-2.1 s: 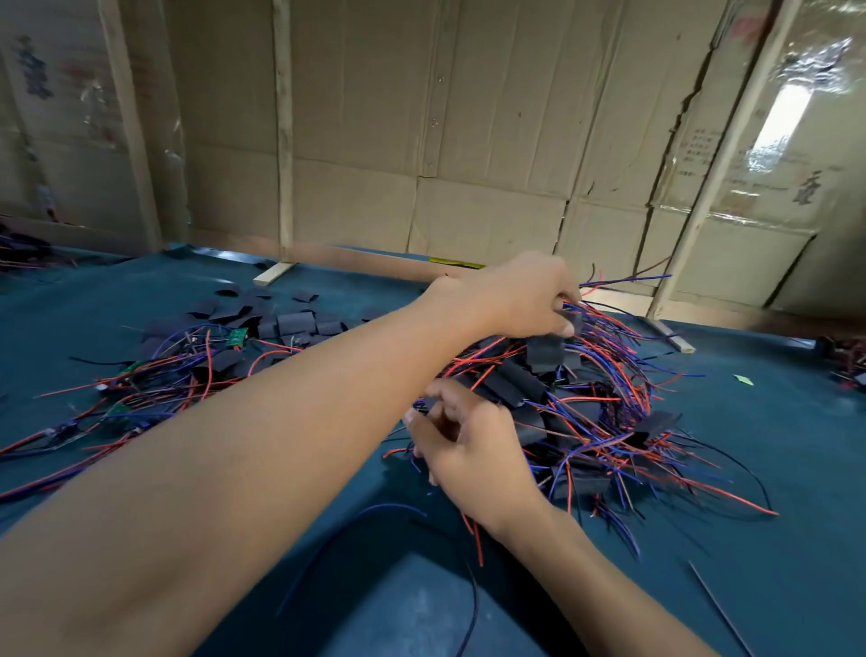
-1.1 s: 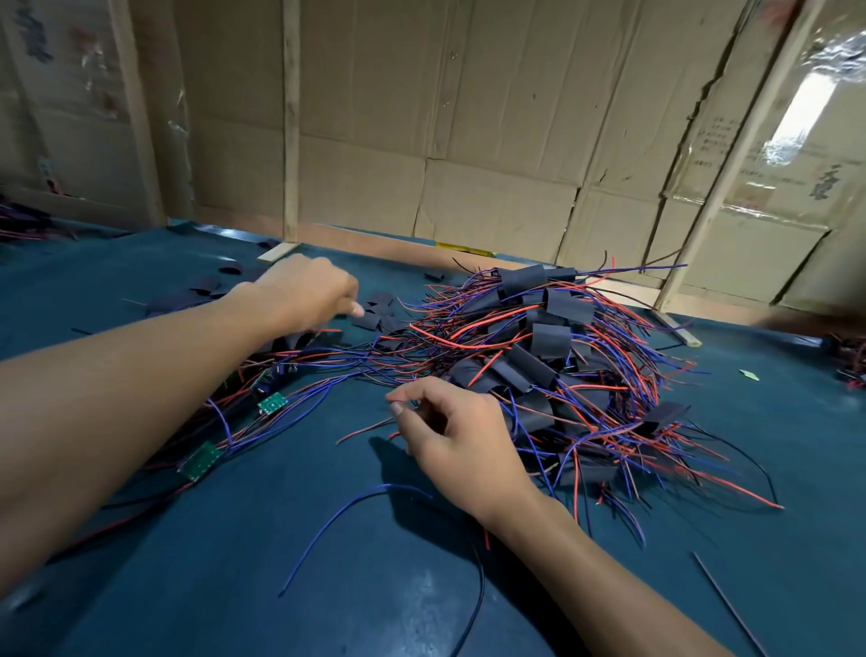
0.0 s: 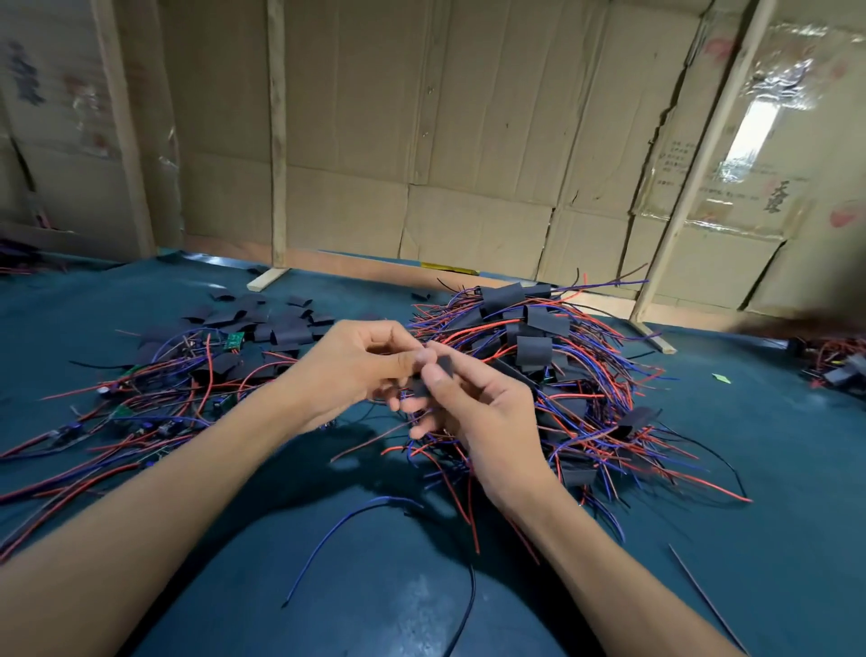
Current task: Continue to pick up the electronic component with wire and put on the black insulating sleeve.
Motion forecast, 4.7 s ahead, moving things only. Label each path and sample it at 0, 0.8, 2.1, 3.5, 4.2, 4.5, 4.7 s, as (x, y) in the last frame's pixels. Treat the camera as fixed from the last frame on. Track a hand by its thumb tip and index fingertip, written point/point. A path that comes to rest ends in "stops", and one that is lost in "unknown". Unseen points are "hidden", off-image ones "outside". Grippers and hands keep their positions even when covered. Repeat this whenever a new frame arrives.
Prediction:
black insulating sleeve: (436, 371) (455, 360) (467, 355) (475, 349) (480, 352) (542, 323) (546, 321)
small circuit board with wires: hidden (259, 396) hidden (364, 465) (370, 461) (411, 405) (426, 402)
left hand: (430, 362)/(425, 366) (269, 411)/(273, 386) (394, 317)/(413, 322) (449, 362)/(455, 354) (445, 368)/(446, 326) (417, 421)/(420, 392) (436, 425)/(438, 395)
right hand: (425, 375)/(420, 347) (436, 363)/(439, 367) (450, 355)/(453, 353) (470, 350)/(460, 365) (469, 354)/(470, 368) (525, 324)/(535, 347) (532, 321)/(541, 346)

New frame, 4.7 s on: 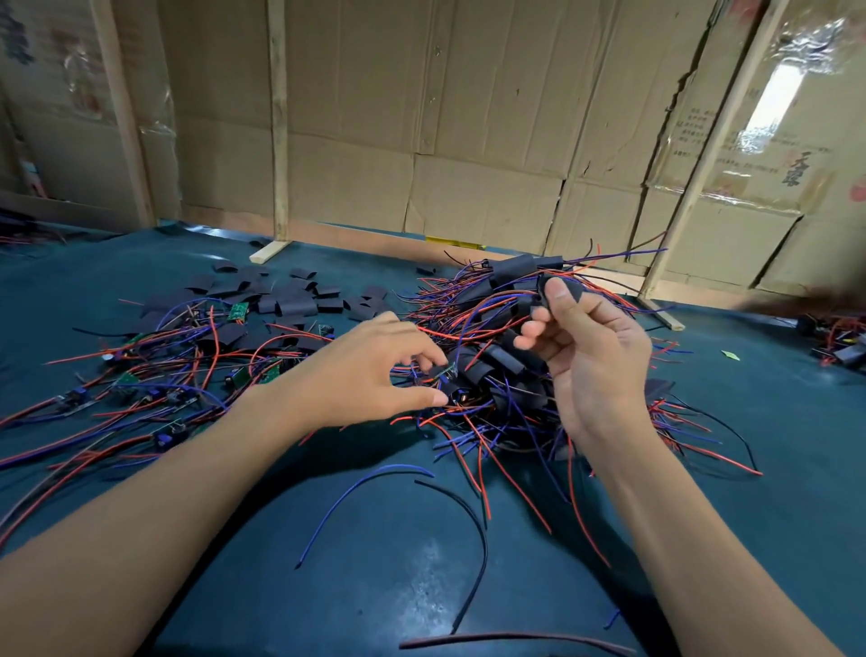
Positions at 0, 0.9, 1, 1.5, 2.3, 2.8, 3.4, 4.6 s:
black insulating sleeve: (562, 289) (549, 292) (549, 292) (538, 293) (486, 312) (484, 313) (626, 158) (504, 269)
small circuit board with wires: (436, 373) (416, 323) (415, 322) (423, 329) (471, 316) (471, 313) (618, 156) (504, 269)
left hand: (446, 395)/(447, 365) (439, 322)/(446, 306) (442, 319)/(444, 311) (454, 332)/(448, 329) (458, 318)/(466, 293) (457, 321)/(459, 281) (390, 307)/(384, 273) (343, 325)/(349, 311)
right hand: (547, 289)/(556, 315) (541, 288)/(538, 300) (542, 287)/(536, 300) (522, 295)/(525, 312) (486, 303)/(482, 321) (481, 309)/(470, 322) (618, 149)/(613, 153) (401, 369)/(443, 415)

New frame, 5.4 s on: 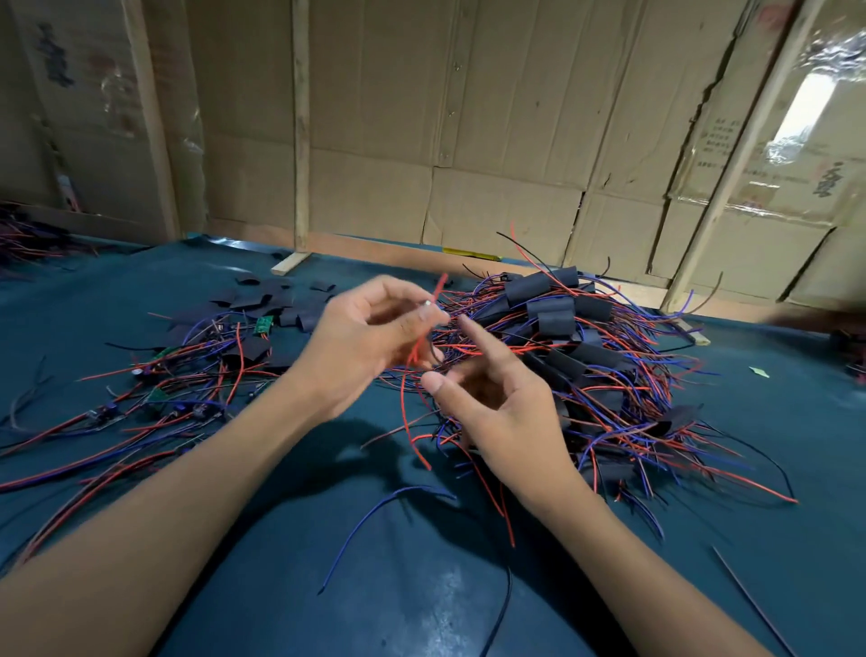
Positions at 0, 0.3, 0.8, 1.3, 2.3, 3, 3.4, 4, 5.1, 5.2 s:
small circuit board with wires: (428, 314) (471, 335) (491, 320) (445, 366) (401, 440) (351, 411) hidden hidden (340, 424) (340, 424)
black insulating sleeve: hidden hidden hidden hidden hidden (297, 242) (268, 238) (286, 239) (382, 310) (393, 318)
small circuit board with wires: hidden hidden hidden hidden (295, 399) (295, 399) hidden hidden (485, 275) (503, 288)
left hand: (430, 316)/(428, 303) (458, 343)/(466, 323) (432, 315)/(447, 321) (346, 324)/(332, 319) (292, 296)/(297, 293) (298, 255)/(297, 240) (276, 250)/(271, 232) (300, 253)/(267, 191) (395, 329)/(384, 283) (405, 337)/(398, 290)
right hand: (431, 381)/(456, 320) (481, 348)/(469, 351) (512, 330)/(490, 329) (460, 368)/(455, 358) (419, 432)/(411, 412) (357, 420)/(345, 409) (310, 391)/(292, 375) (268, 440)/(245, 417) (476, 287)/(473, 271) (488, 299)/(484, 276)

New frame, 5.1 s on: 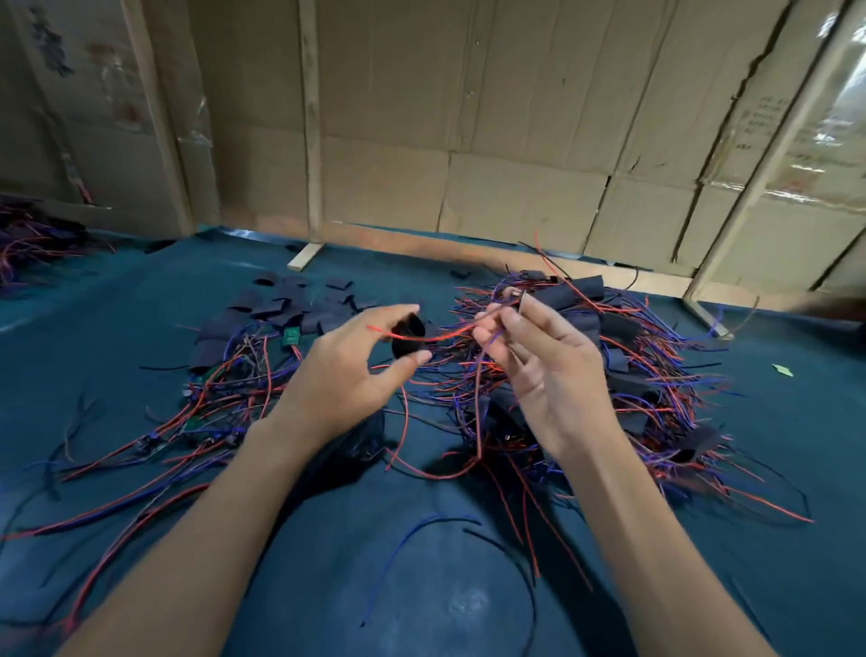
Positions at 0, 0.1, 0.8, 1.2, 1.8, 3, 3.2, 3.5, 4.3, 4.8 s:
black insulating sleeve: (407, 336) (418, 345) (482, 382) (480, 385) (469, 382) (421, 357) (405, 349) (427, 346) (432, 343) (436, 349)
small circuit board with wires: (513, 303) (531, 316) (617, 198) (609, 256) (625, 282) (546, 300) (516, 296) (481, 322) (456, 334) (442, 346)
left hand: (421, 355)/(409, 307) (431, 364)/(423, 315) (493, 410)/(489, 354) (498, 410)/(493, 355) (487, 403)/(485, 353) (441, 352)/(447, 341) (409, 347)/(420, 336) (439, 357)/(432, 319) (421, 363)/(436, 317) (429, 363)/(445, 329)
right hand: (503, 319)/(500, 301) (515, 330)/(512, 305) (607, 198)/(602, 185) (581, 234)/(573, 244) (603, 271)/(594, 275) (556, 267)/(488, 294) (540, 289)/(519, 290) (490, 314)/(483, 315) (465, 338)/(461, 332) (445, 348)/(449, 350)

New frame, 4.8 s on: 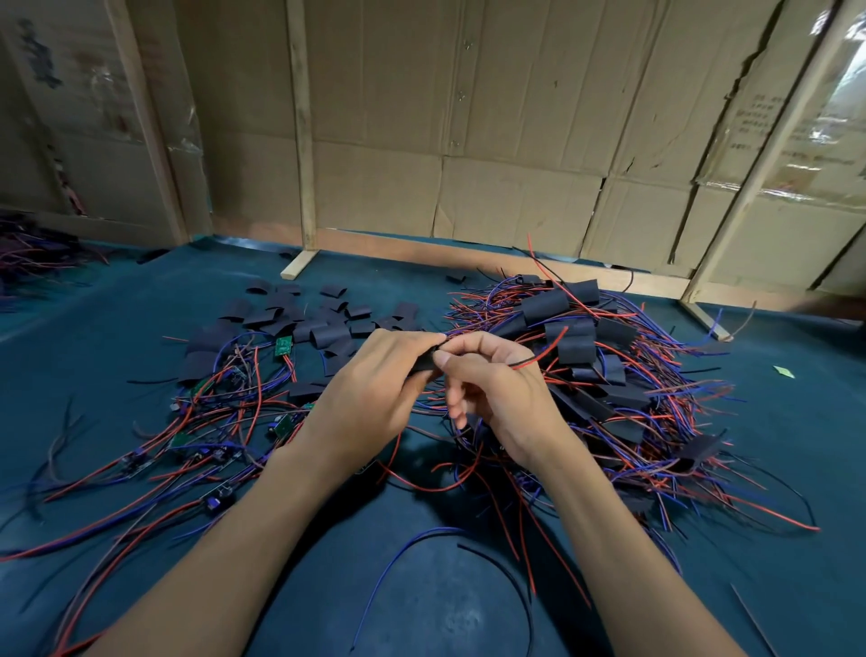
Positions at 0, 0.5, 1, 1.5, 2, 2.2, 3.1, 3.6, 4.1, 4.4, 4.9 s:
black insulating sleeve: (428, 359) (427, 202) (507, 250) (579, 292) stops
small circuit board with wires: (434, 356) (434, 203) (510, 248) (583, 292) (583, 292) (583, 292) (583, 292) hidden hidden hidden hidden
black insulating sleeve: hidden hidden hidden hidden (357, 309) (400, 331) (403, 381) (403, 367) (412, 369) stops
small circuit board with wires: (218, 499) (218, 499) (218, 499) (218, 499) (218, 499) (218, 499) (325, 336) (366, 273) (354, 311) (379, 313) (321, 299)
left hand: (420, 373)/(436, 339) (434, 213)/(435, 185) (626, 330)/(619, 283) (375, 361)/(350, 328) (357, 307)/(346, 315) (393, 332)/(402, 324) (266, 499)/(274, 465) (370, 277)/(379, 269) (373, 324)/(390, 309) (389, 338)/(416, 322) (352, 314)/(364, 294)
right hand: (437, 358)/(440, 360) (419, 354)/(418, 324) (392, 413)/(400, 428) (361, 413)/(350, 412) (369, 410)/(357, 404) (393, 369)/(399, 356) (403, 373)/(385, 382) (391, 380)/(394, 366) (398, 384)/(405, 370) (401, 384)/(404, 359) (395, 391)/(408, 360)

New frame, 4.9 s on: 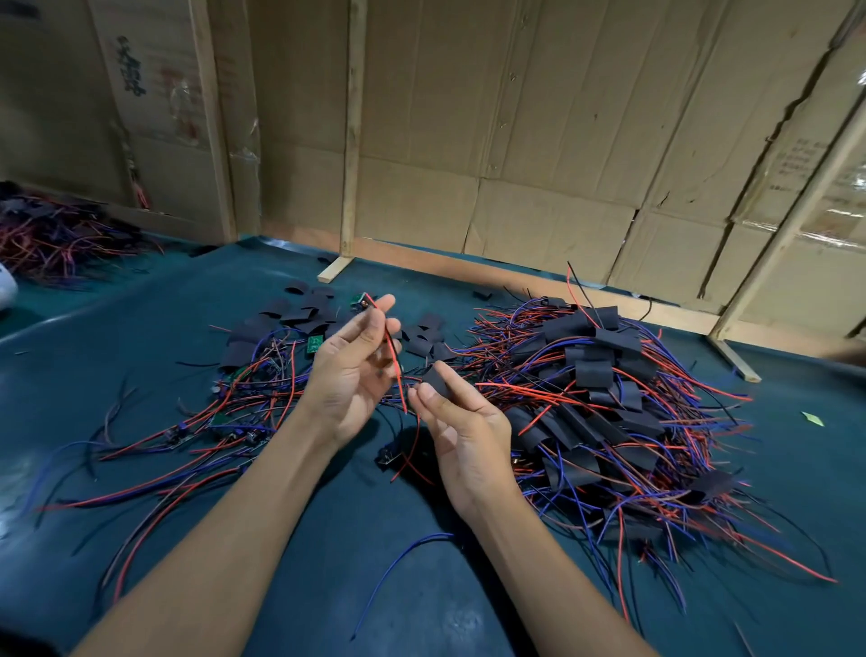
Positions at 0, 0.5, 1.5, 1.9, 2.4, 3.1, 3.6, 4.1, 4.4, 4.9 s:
black insulating sleeve: (436, 382) (424, 384) (425, 383) (431, 379) (437, 377) (446, 384) (434, 377) (437, 365) (448, 364) (456, 340)
small circuit board with wires: (363, 302) (313, 306) (306, 314) (310, 318) (314, 320) (410, 331) (416, 352) (424, 351) (438, 352) (456, 340)
left hand: (384, 319)/(396, 302) (357, 310)/(356, 291) (358, 312)/(357, 295) (368, 317)/(364, 296) (372, 323)/(368, 300) (408, 317)/(439, 351) (410, 335)/(430, 342) (417, 335)/(438, 334) (431, 351)/(446, 331) (422, 327)/(408, 271)
right hand: (417, 395)/(432, 367) (408, 399)/(420, 367) (409, 400)/(417, 369) (414, 396)/(421, 367) (422, 393)/(427, 366) (429, 388)/(427, 377) (431, 375)/(416, 372) (447, 356)/(418, 377) (451, 354)/(425, 370) (445, 338)/(428, 335)

